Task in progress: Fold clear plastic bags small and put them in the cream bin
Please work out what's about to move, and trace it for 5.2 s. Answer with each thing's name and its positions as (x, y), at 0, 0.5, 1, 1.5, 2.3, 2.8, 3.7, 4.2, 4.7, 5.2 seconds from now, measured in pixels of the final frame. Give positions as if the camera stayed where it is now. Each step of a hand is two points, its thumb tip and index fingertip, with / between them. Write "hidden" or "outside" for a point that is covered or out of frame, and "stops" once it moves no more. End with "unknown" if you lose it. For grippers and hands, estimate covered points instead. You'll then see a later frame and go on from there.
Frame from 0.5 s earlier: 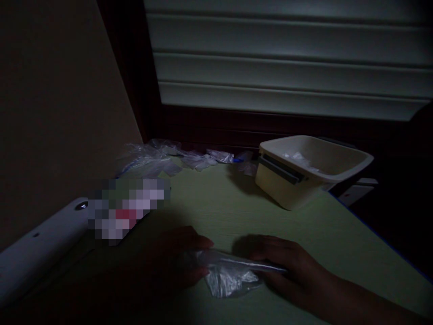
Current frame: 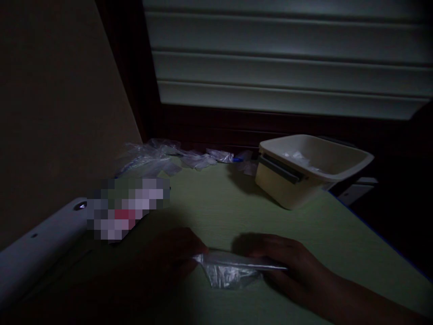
clear plastic bag: (231, 270) (232, 264) (216, 265) (219, 268) (234, 250) (228, 246) (227, 250) (228, 264) (227, 258) (223, 264)
right hand: (260, 266)/(248, 271) (269, 260)/(246, 258) (250, 317)/(224, 277) outside/(218, 261) (251, 264)/(244, 223) (251, 301)/(230, 245) (251, 280)/(230, 251) (251, 283)/(231, 264) (252, 297)/(229, 285) (251, 306)/(230, 301)

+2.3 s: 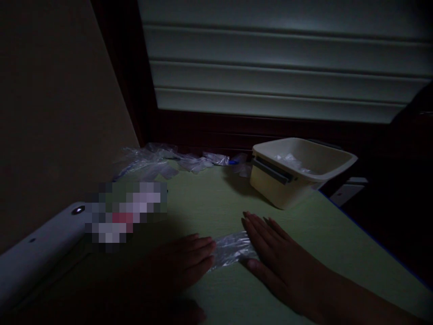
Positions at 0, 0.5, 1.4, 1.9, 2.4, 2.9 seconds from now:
clear plastic bag: (230, 249) (224, 246) (222, 249) (224, 262) (222, 256) (218, 263)
left hand: (199, 309)/(218, 262) (204, 305)/(222, 261) (208, 303)/(226, 282) (198, 287)/(221, 281) unknown
right hand: (246, 262)/(239, 223) (246, 297)/(226, 245) (246, 277)/(226, 250) (246, 279)/(226, 262) (245, 291)/(225, 281) (244, 298)/(225, 296)

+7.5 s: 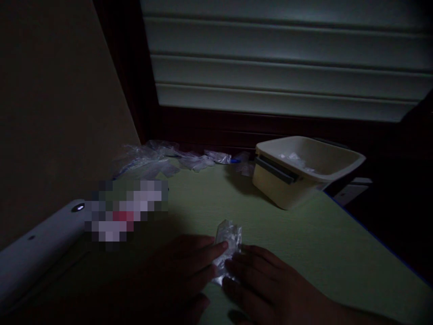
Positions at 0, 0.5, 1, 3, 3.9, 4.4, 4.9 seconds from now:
clear plastic bag: (227, 250) (226, 251) (226, 252) (227, 267) (224, 278) (227, 280) (229, 280)
right hand: (230, 316)/(220, 282) (234, 302)/(220, 278) (240, 287)/(224, 280) outside/(222, 293) (241, 304)/(228, 305) (239, 296)/(231, 308) (243, 278)/(232, 273)

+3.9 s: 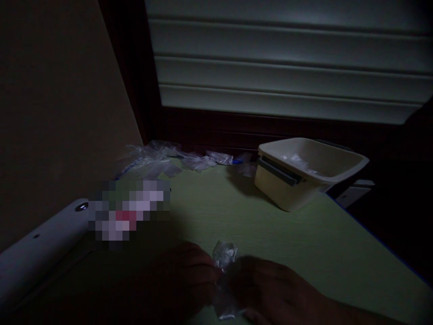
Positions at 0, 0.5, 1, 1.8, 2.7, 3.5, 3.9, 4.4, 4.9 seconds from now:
clear plastic bag: (227, 279) (230, 281) (232, 282) (231, 270) (228, 269) (232, 279) (225, 293) (224, 303) (225, 295)
right hand: (245, 306)/(232, 307) (243, 297)/(234, 309) (246, 279)/(235, 274) (245, 264)/(238, 265) (243, 283)/(231, 280) (249, 290)/(232, 283) (249, 299)/(229, 297) (245, 305)/(227, 307) outside/(229, 282)

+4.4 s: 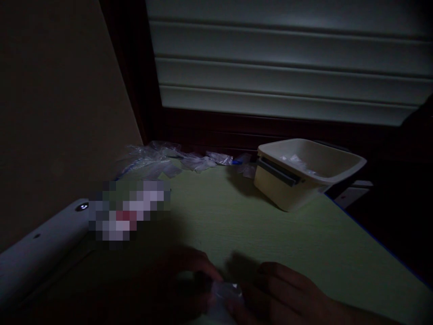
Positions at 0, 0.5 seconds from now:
left hand: (210, 296)/(218, 283) (206, 283)/(208, 284)
right hand: (246, 303)/(228, 305) outside/(230, 280)

